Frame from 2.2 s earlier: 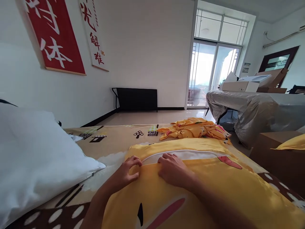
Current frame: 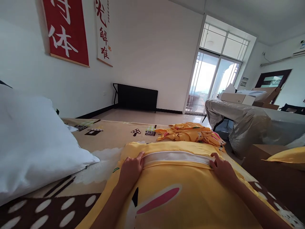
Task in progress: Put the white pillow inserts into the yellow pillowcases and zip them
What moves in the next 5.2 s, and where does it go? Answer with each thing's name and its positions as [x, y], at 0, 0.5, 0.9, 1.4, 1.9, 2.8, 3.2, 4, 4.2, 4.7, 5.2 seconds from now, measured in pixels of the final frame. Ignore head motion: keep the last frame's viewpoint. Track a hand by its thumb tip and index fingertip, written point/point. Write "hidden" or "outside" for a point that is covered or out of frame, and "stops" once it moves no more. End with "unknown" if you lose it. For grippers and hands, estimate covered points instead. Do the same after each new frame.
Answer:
yellow rabbit-print pillowcase with white insert: [177, 186] [177, 185] [178, 185] [179, 187] [182, 181] [185, 185] stops
left hand: [142, 158]/[143, 152] [143, 159]/[144, 156] [146, 159]/[145, 162] [137, 163]/[139, 164] [136, 168]/[131, 169] [136, 171]/[129, 174] [139, 165]/[133, 172] [137, 166]/[133, 167] [137, 166]/[135, 167] [136, 164]/[132, 165] [139, 159]/[131, 167]
right hand: [211, 160]/[210, 158] [209, 158]/[206, 156] [210, 164]/[207, 164] [176, 161]/[171, 164] [139, 172]/[138, 176] [137, 173]/[137, 177] [136, 170]/[136, 174] [137, 168]/[137, 173] [134, 173]/[132, 178] [140, 165]/[138, 165] [144, 166]/[140, 168]

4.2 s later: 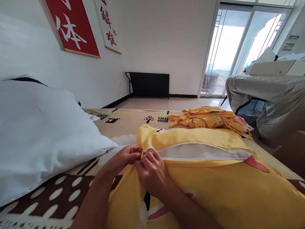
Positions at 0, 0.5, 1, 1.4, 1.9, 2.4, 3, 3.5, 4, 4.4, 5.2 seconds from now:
left hand: [143, 156]/[142, 155] [142, 153]/[140, 153] [146, 148]/[140, 156] [148, 154]/[142, 158] [146, 153]/[143, 155] [146, 154]/[142, 156] [146, 153]/[143, 156] [149, 153]/[148, 157] [143, 155]/[141, 161] [138, 152]/[136, 158] [153, 150]/[153, 154]
right hand: [141, 163]/[140, 168] [147, 155]/[145, 154] [152, 156]/[148, 158] [148, 156]/[147, 163] [144, 158]/[146, 164] [145, 158]/[147, 160] [149, 155]/[149, 162] [149, 155]/[147, 160] [147, 157]/[145, 163] [154, 154]/[153, 160] [159, 150]/[159, 157]

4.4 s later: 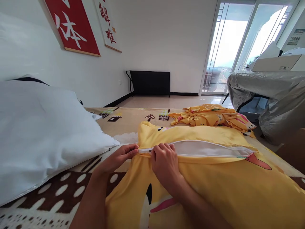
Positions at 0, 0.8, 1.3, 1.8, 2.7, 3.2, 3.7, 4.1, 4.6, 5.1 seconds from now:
yellow rabbit-print pillowcase with white insert: [198, 176] [198, 176] [197, 177] [192, 178] [189, 176] [189, 174] [199, 166] [208, 165] [204, 162] [200, 164]
left hand: [140, 150]/[137, 156] [154, 148]/[154, 151] [153, 148]/[152, 151] [151, 150]/[151, 152] [150, 151]/[150, 153] [150, 150]/[149, 153] [155, 153]/[165, 146] [231, 140]/[231, 143] [222, 149]/[225, 147] [222, 148]/[223, 149]
right hand: [155, 151]/[154, 157] [160, 147]/[160, 154] [173, 143]/[172, 149] [183, 147]/[182, 152] [200, 147]/[199, 153] [215, 147]/[214, 152] [229, 148]/[227, 154] [231, 149]/[230, 156] [233, 148]/[231, 155] [239, 148]/[238, 152]

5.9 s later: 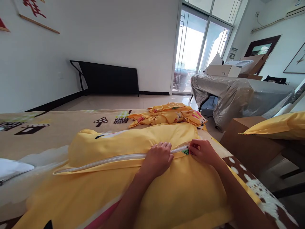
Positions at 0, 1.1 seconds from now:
right hand: [190, 148]/[191, 153] [198, 142]/[200, 147]

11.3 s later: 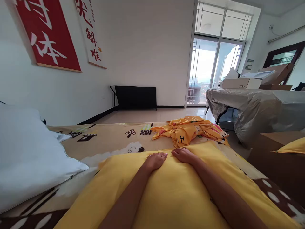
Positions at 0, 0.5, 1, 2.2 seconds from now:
right hand: [173, 153]/[172, 156] [204, 147]/[203, 148] [206, 140]/[205, 136] [197, 151]/[195, 148]

